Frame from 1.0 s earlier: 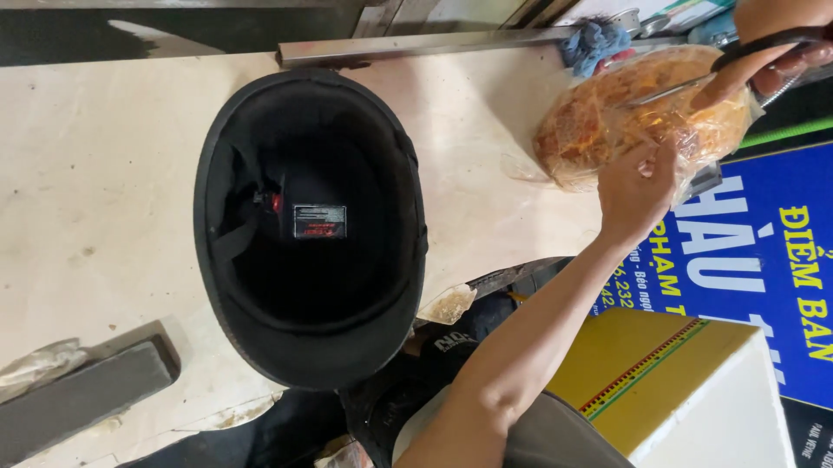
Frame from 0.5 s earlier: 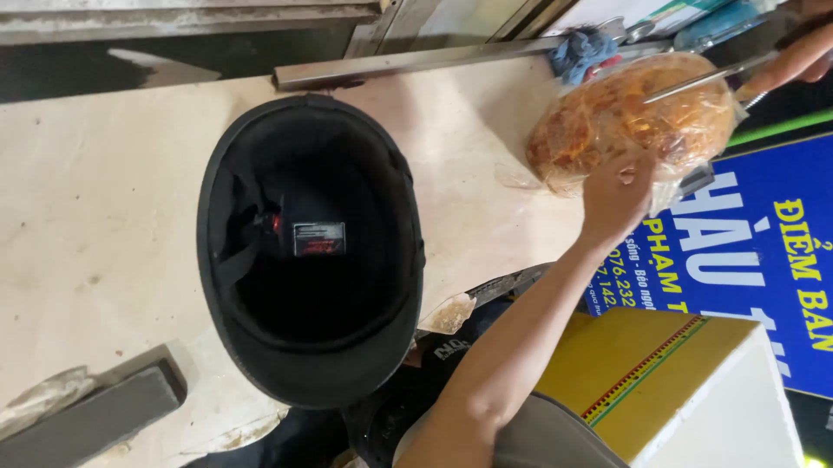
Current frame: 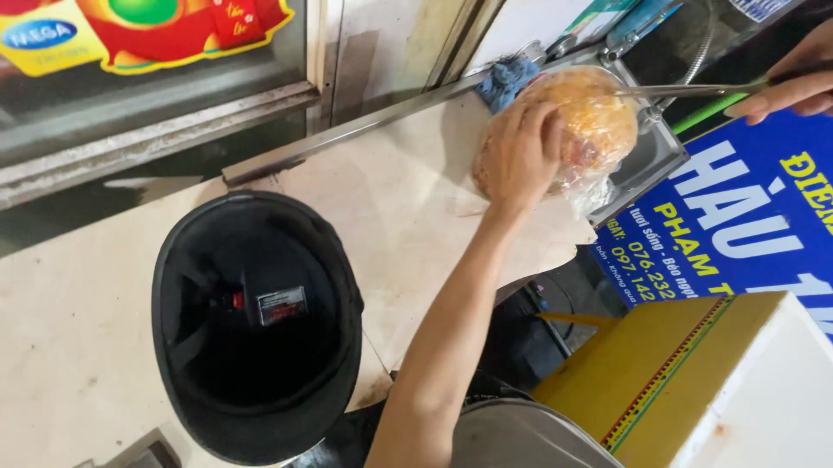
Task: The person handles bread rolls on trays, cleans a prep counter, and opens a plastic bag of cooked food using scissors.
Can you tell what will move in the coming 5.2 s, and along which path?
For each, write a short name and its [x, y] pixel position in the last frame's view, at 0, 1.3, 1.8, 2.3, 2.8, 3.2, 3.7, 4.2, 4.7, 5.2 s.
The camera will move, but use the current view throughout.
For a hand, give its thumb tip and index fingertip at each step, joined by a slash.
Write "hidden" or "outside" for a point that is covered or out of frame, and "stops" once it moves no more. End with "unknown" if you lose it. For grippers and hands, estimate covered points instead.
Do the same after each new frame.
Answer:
plastic-wrapped cooked meat: [562, 133] [626, 105] [615, 108] [625, 96] [579, 119] [581, 120] [578, 120] [591, 115] [563, 137] [580, 139]
black-handled scissors: [729, 90] [748, 117] [674, 85] [687, 116] [664, 180] [638, 155] [642, 142] [636, 126] [625, 213] [478, 217]
left hand: [559, 119]/[549, 104] [636, 149]/[593, 79] [612, 151]/[576, 56] [658, 105]/[640, 110] [609, 60]/[593, 66] [587, 51]/[569, 67] [581, 48]/[564, 56] [604, 42]/[582, 59] [574, 43]/[562, 43] [615, 107]/[587, 94]
right hand: [750, 100]/[749, 111] [711, 139]/[706, 137] [688, 121]/[670, 93] [710, 133]/[675, 145] [679, 182]/[622, 207] [646, 144]/[597, 175] [647, 132]/[604, 167] [644, 104]/[597, 146] [605, 199]/[602, 198] [493, 220]/[491, 211]

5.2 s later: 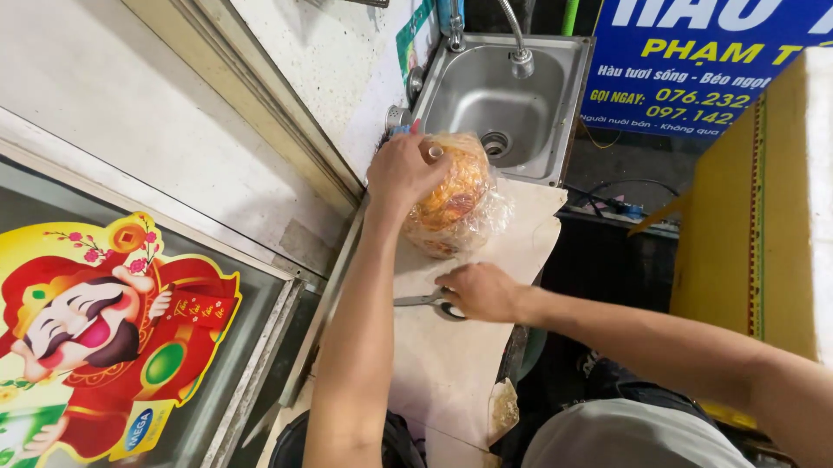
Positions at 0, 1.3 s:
plastic-wrapped cooked meat: [449, 195] [454, 161]
left hand: [446, 159]/[425, 163] [443, 114]/[428, 120]
right hand: [451, 294]/[446, 286] [444, 124]/[441, 143]

